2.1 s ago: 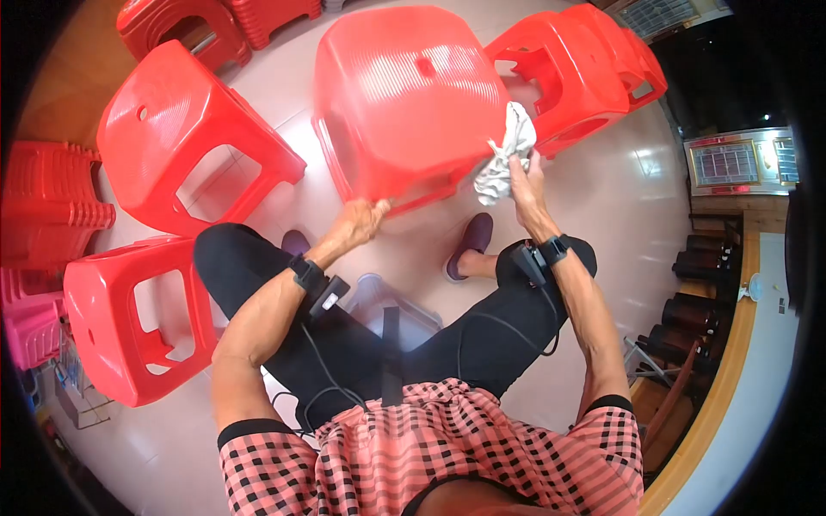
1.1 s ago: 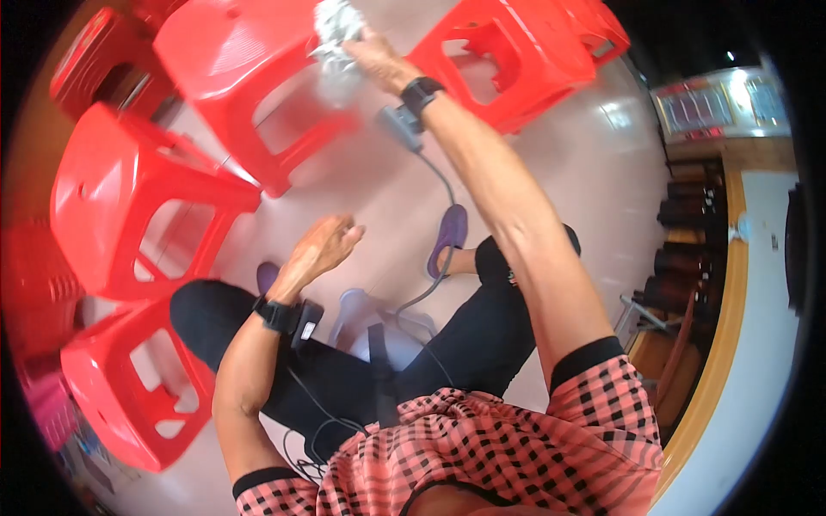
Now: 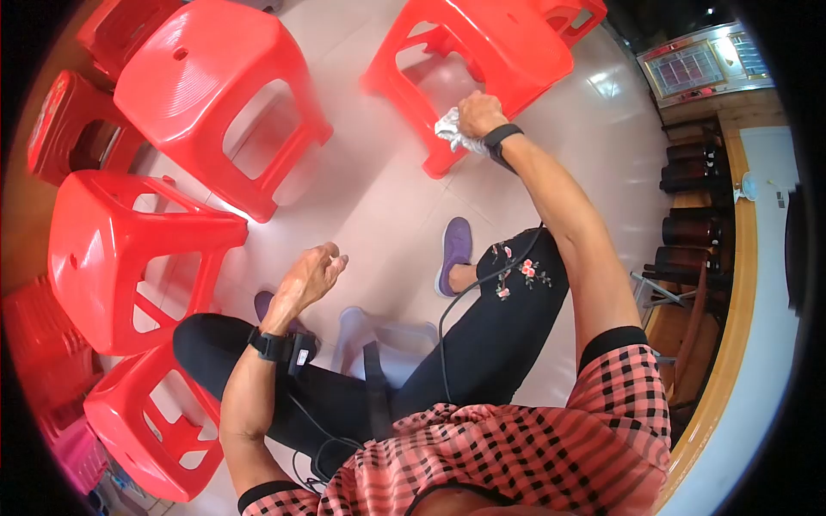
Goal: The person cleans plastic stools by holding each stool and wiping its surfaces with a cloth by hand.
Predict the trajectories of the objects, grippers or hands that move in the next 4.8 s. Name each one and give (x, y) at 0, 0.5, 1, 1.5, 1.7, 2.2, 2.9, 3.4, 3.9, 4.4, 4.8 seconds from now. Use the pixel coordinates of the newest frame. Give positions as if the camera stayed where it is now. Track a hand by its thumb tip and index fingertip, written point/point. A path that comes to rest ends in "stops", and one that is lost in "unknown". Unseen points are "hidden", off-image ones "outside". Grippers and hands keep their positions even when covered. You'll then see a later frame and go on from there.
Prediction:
white cleaning cloth: (456, 130) (417, 238) (377, 347) (488, 209) (474, 181) (391, 78) (336, 136) (452, 69) (538, 155) (519, 213) (440, 252)
red plastic stool: (467, 71) (462, 143) (478, 220) (500, 228) (495, 213) (436, 201) (418, 197) (437, 199) (444, 212) (462, 234) (507, 228)
left hand: (344, 259)/(333, 260) (336, 240)/(327, 236) (345, 203)/(357, 211) (394, 206)/(417, 214) (396, 207)/(419, 211) (387, 211)/(408, 212) (384, 213)/(405, 216) (404, 219)/(407, 222) (407, 214)/(411, 210) (413, 216)/(425, 214) (390, 206)/(421, 200)
right hand: (465, 117)/(467, 111) (421, 223)/(423, 219) (380, 334)/(374, 318) (486, 275)/(498, 233) (488, 235)/(496, 189) (410, 81)/(402, 56) (330, 137)/(323, 118) (449, 61)/(459, 54) (537, 139)/(544, 132) (512, 243)/(527, 222) (440, 308)/(444, 282)

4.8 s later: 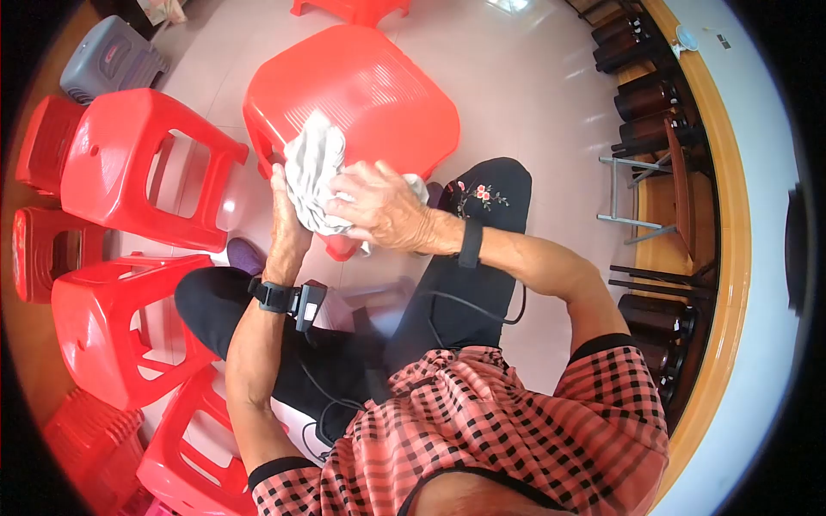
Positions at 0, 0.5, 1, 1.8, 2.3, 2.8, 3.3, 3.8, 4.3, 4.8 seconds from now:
white cleaning cloth: (323, 178) (415, 86) (309, 52) (336, 207) (417, 89) (369, 36) (241, 131) (327, 208) (421, 99) (428, 169)
red plastic stool: (351, 123) (345, 124) (334, 136) (350, 115) (340, 122) (338, 121) (335, 143) (350, 125) (327, 129) (330, 130)
left hand: (275, 164)/(308, 150) (296, 163)/(322, 161) (299, 167)/(320, 171) (296, 177)/(313, 172) (307, 170)/(316, 169) (313, 172)/(311, 172) (289, 173)/(317, 177) (289, 176)/(308, 173) (264, 146)/(269, 145) (278, 146)/(256, 140)
right hand: (352, 230)/(337, 202) (426, 98)/(433, 78) (307, 46)/(313, 35) (375, 228)/(362, 213) (429, 91)/(435, 74) (367, 19)/(366, 14) (235, 121)/(228, 116) (355, 235)/(346, 230) (428, 80)/(425, 79) (426, 137)/(419, 148)

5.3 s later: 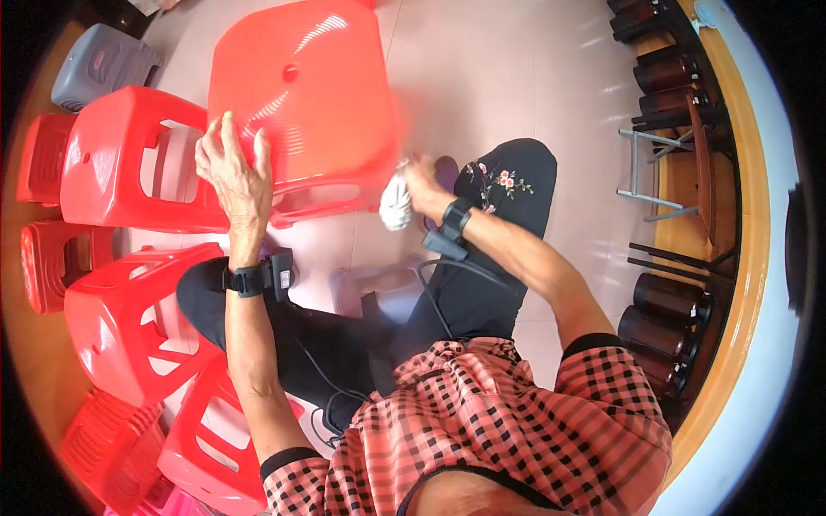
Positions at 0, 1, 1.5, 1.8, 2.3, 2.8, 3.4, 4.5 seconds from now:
white cleaning cloth: (396, 200) (368, 49) (365, 139) (373, 205) (359, 73) (372, 196) (356, 183) (187, 203)
red plastic stool: (303, 106) (275, 109) (274, 114) (276, 112) (272, 120) (266, 123) (269, 115) (260, 108)
left hand: (259, 133)/(229, 115) (290, 142)/(275, 118) (290, 138)/(274, 116) (288, 138)/(274, 115) (283, 136)/(276, 113) (283, 138)/(269, 117) (279, 143)/(264, 123) (346, 219)/(335, 199)
right hand: (400, 149)/(396, 156) (361, 40)/(360, 42) (365, 127)/(364, 124) (371, 174)/(374, 176) (350, 85)/(349, 85) (363, 167)/(361, 169) (363, 151)/(351, 158) (198, 191)/(180, 191)

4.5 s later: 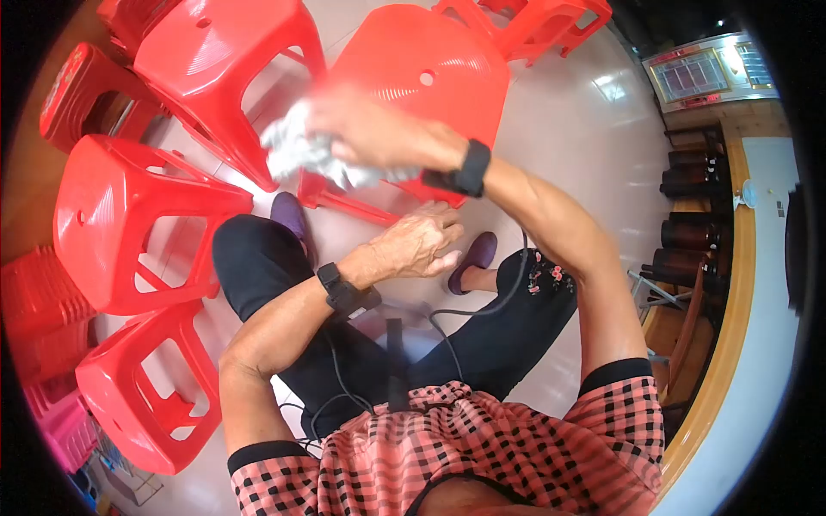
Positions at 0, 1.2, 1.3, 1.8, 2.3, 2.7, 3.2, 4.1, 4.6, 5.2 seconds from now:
white cleaning cloth: (316, 148) (499, 191) (499, 191) (499, 195) (498, 187) (478, 181) (504, 179) (584, 203) (596, 157) (611, 107)
red plastic stool: (413, 110) (363, 91) (349, 86) (328, 80) (294, 116) stops
small lavender-gray plastic stool: (394, 333) (394, 333) (394, 333) (394, 333) (394, 333) (394, 333) (408, 333) (461, 287) (490, 254) (538, 206)
left hand: (453, 256)/(451, 234) (438, 168)/(456, 148) (422, 160)/(438, 138) (439, 190)/(446, 166) (433, 278)/(432, 266) (436, 285)/(437, 271) (440, 322)/(427, 312) (519, 320)/(498, 311) (545, 267)/(520, 261) (582, 212)/(564, 211)
right hand: (336, 145)/(317, 132) (519, 181)/(514, 177) (517, 182)/(512, 177) (515, 184)/(510, 176) (503, 170)/(500, 167) (489, 162)/(483, 157) (514, 167)/(508, 163) (588, 201)/(583, 196) (603, 160)/(598, 158) (615, 110)/(609, 104)

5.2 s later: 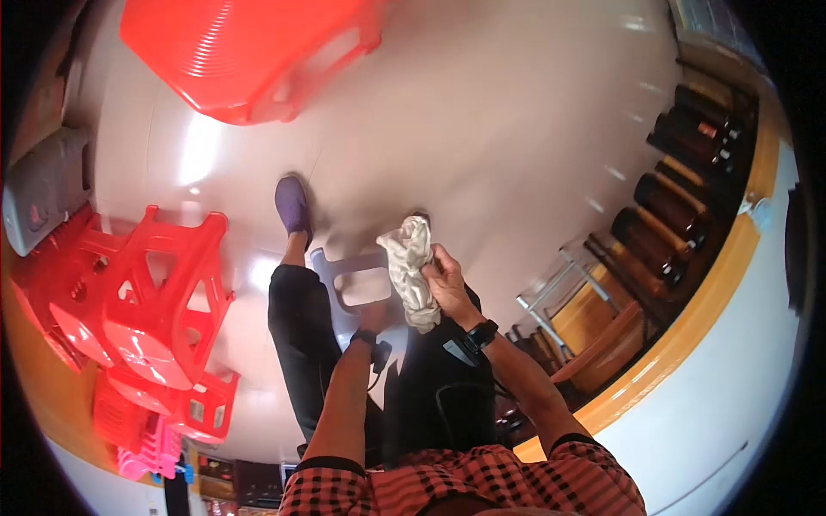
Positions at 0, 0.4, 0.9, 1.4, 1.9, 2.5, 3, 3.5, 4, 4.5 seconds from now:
white cleaning cloth: (410, 271) (296, 254) (346, 176) (325, 122) (325, 93) (186, 74) (178, 254) (152, 110) (150, 263) (168, 266)
red plastic stool: (252, 49) (252, 49) (252, 49) (252, 49) (252, 49) (203, 57) (203, 100) (220, 101) stops
small lavender-gray plastic stool: (361, 297) (328, 283) (368, 243) (352, 223) stops
left hand: (398, 317)/(387, 306) (368, 285)/(363, 277) (395, 218)/(390, 214) (372, 165)/(369, 159) (324, 140)/(321, 127) (138, 185)/(147, 172) (195, 245)/(203, 224) (193, 256)/(214, 226) (201, 242)/(221, 218) (206, 247)/(225, 228)
right hand: (423, 269)/(417, 256) (319, 247)/(313, 231) (345, 163)/(340, 158) (316, 103)/(310, 101) (328, 68)/(323, 63) (189, 85)/(179, 55) (208, 254)/(188, 255) (139, 114)/(130, 97) (175, 255)/(149, 259) (174, 265)/(167, 270)

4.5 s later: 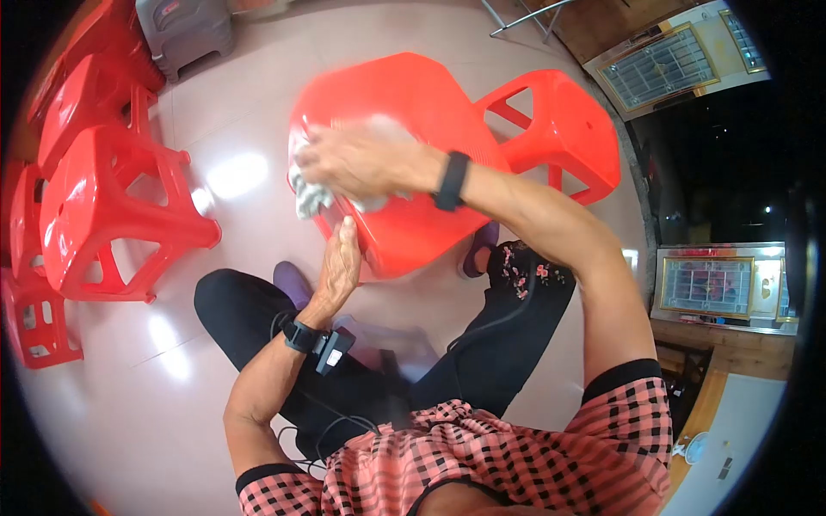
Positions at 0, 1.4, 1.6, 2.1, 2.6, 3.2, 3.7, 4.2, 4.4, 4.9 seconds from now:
white cleaning cloth: (323, 174) (392, 212) (326, 230) (321, 123) (414, 274) (483, 188) (459, 238) (419, 253) (441, 235) (410, 62)
red plastic stool: (398, 161) (405, 171) (397, 167) (390, 177) (425, 164) (391, 173) (402, 179) (382, 164) (388, 162) (367, 143)
left hand: (348, 221)/(358, 233) (346, 216)/(362, 209) (334, 219)/(352, 207) (322, 209)/(372, 209) (328, 204)/(367, 207) (317, 194)/(308, 181) (319, 194)/(303, 174) (314, 200)/(322, 178) (346, 217)/(353, 192) (370, 227)/(370, 191)
right hand: (332, 183)/(312, 175) (395, 269)/(388, 241) (357, 253)/(334, 241) (311, 157)/(316, 149) (442, 288)/(441, 280) (499, 178)/(498, 168) (481, 216)/(460, 210) (425, 240)/(440, 222) (451, 215)/(456, 203) (414, 50)/(405, 43)

